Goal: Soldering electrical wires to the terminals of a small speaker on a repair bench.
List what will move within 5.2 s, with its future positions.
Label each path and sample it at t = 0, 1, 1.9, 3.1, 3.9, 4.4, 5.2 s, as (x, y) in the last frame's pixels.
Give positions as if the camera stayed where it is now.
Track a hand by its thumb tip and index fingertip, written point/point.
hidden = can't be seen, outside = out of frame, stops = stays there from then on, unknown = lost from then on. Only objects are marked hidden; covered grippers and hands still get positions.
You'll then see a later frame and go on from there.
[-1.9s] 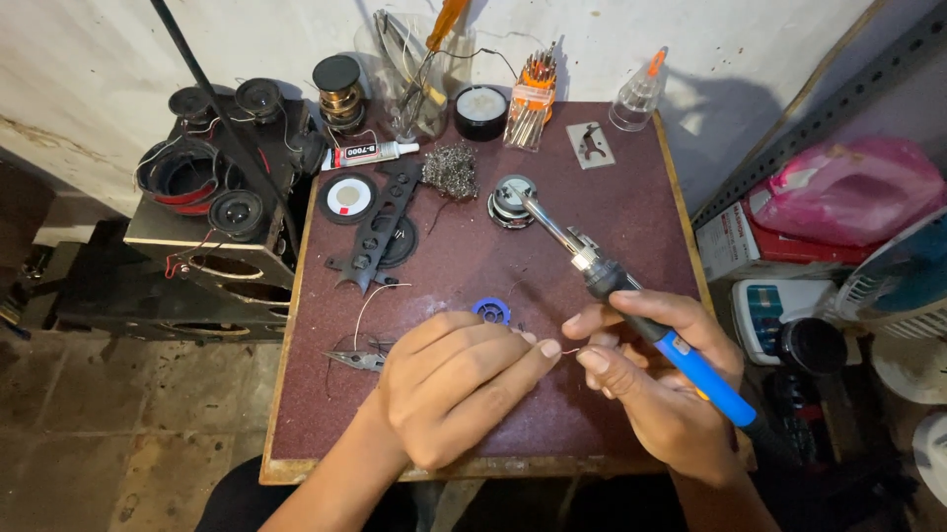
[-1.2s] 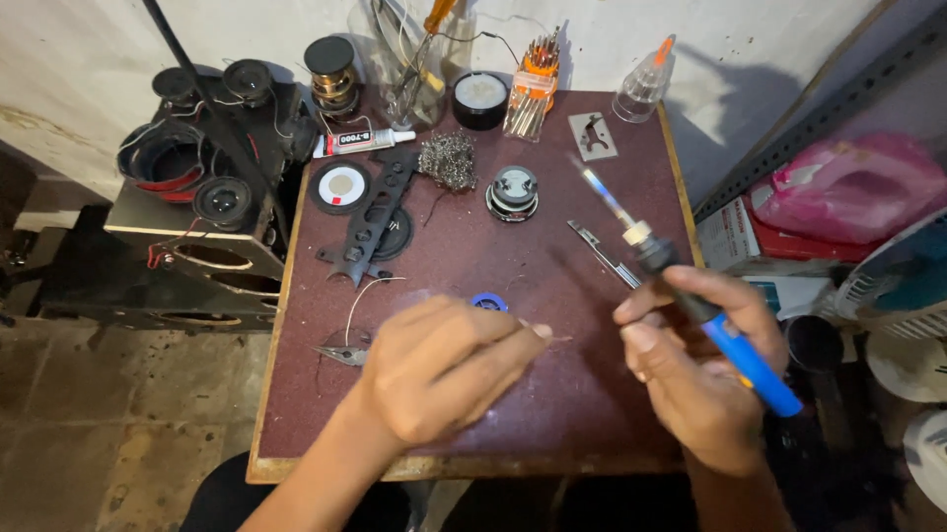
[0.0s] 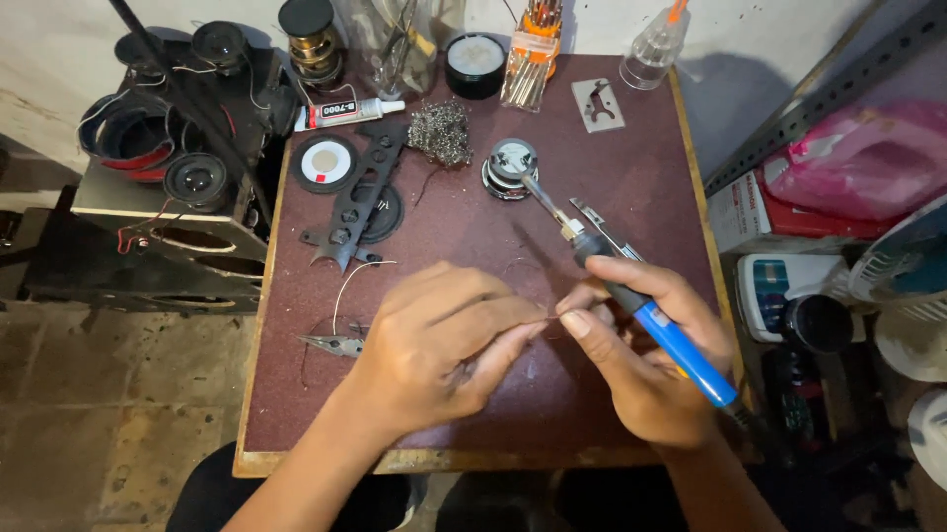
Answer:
blue-handled soldering iron: (629, 293) (673, 273) (636, 291) (725, 245) (635, 288) (620, 287) (661, 272)
short black wire with stripped end: (545, 316) (521, 289) (545, 316) (519, 264) (545, 293) (543, 303) (497, 280)
left hand: (537, 324)/(539, 319) (517, 295)/(524, 287) (546, 322)/(540, 317) (522, 275)/(516, 259) (541, 295)/(548, 298) (533, 317)/(536, 318) (504, 291)/(506, 279)
right hand: (572, 313)/(596, 263) (615, 297)/(647, 236) (570, 312)/(605, 257) (709, 238)/(707, 197) (571, 293)/(589, 234) (563, 292)/(574, 250) (665, 265)/(633, 221)

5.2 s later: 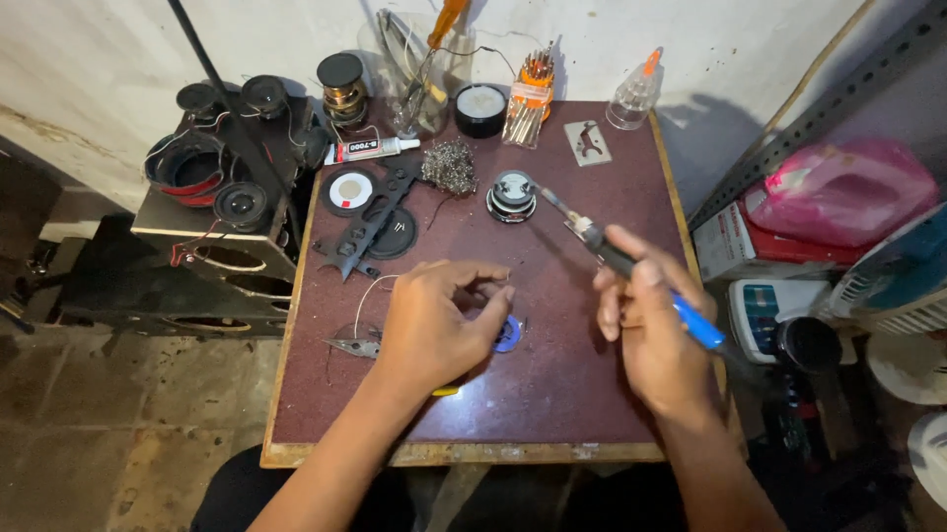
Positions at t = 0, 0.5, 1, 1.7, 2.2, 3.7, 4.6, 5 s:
blue-handled soldering iron: (639, 275) (659, 260) (689, 262) (697, 264) (660, 278) (620, 326) stops
short black wire with stripped end: (500, 284) (497, 269) (454, 255) (440, 269) (449, 265) (474, 275) stops
left hand: (506, 293)/(508, 283) (497, 282)/(502, 268) (457, 254)/(463, 246) (444, 294)/(445, 256) (449, 279)/(446, 268) (480, 278)/(480, 282) (471, 275)/(476, 276) (479, 278)/(482, 277)
right hand: (641, 268)/(615, 234) (643, 257)/(641, 231) (720, 250)/(680, 251) (716, 249)/(674, 245) (662, 266)/(641, 249) (613, 323)/(608, 297) stops

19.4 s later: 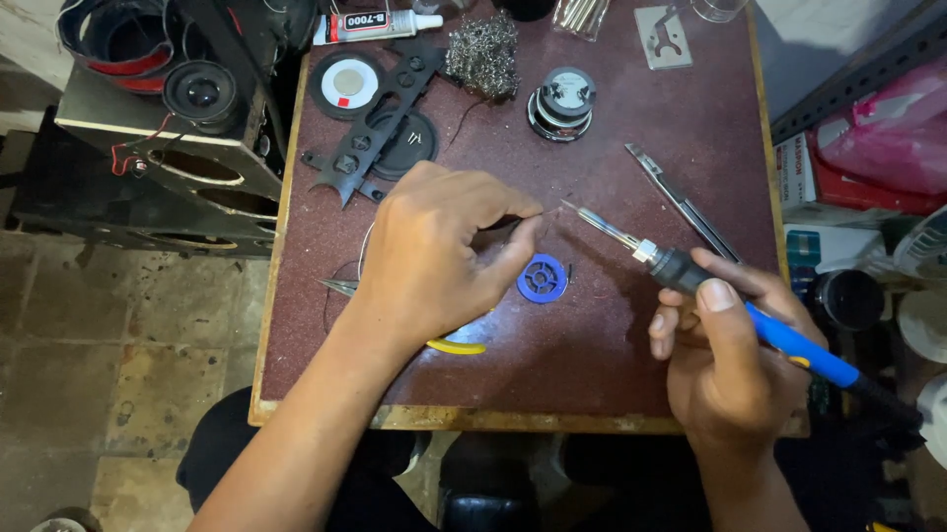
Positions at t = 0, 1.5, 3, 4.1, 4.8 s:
short black wire with stripped end: (521, 219) (516, 210) (528, 217) (552, 244) (503, 301)
left hand: (535, 221)/(534, 218) (534, 206)/(532, 210) (543, 223)/(534, 221) (549, 240)/(567, 242) (566, 264)/(583, 267)
right hand: (710, 288)/(698, 257) (710, 297)/(701, 260) (715, 295)/(706, 258) (729, 291)/(717, 257) (729, 290)/(721, 253)

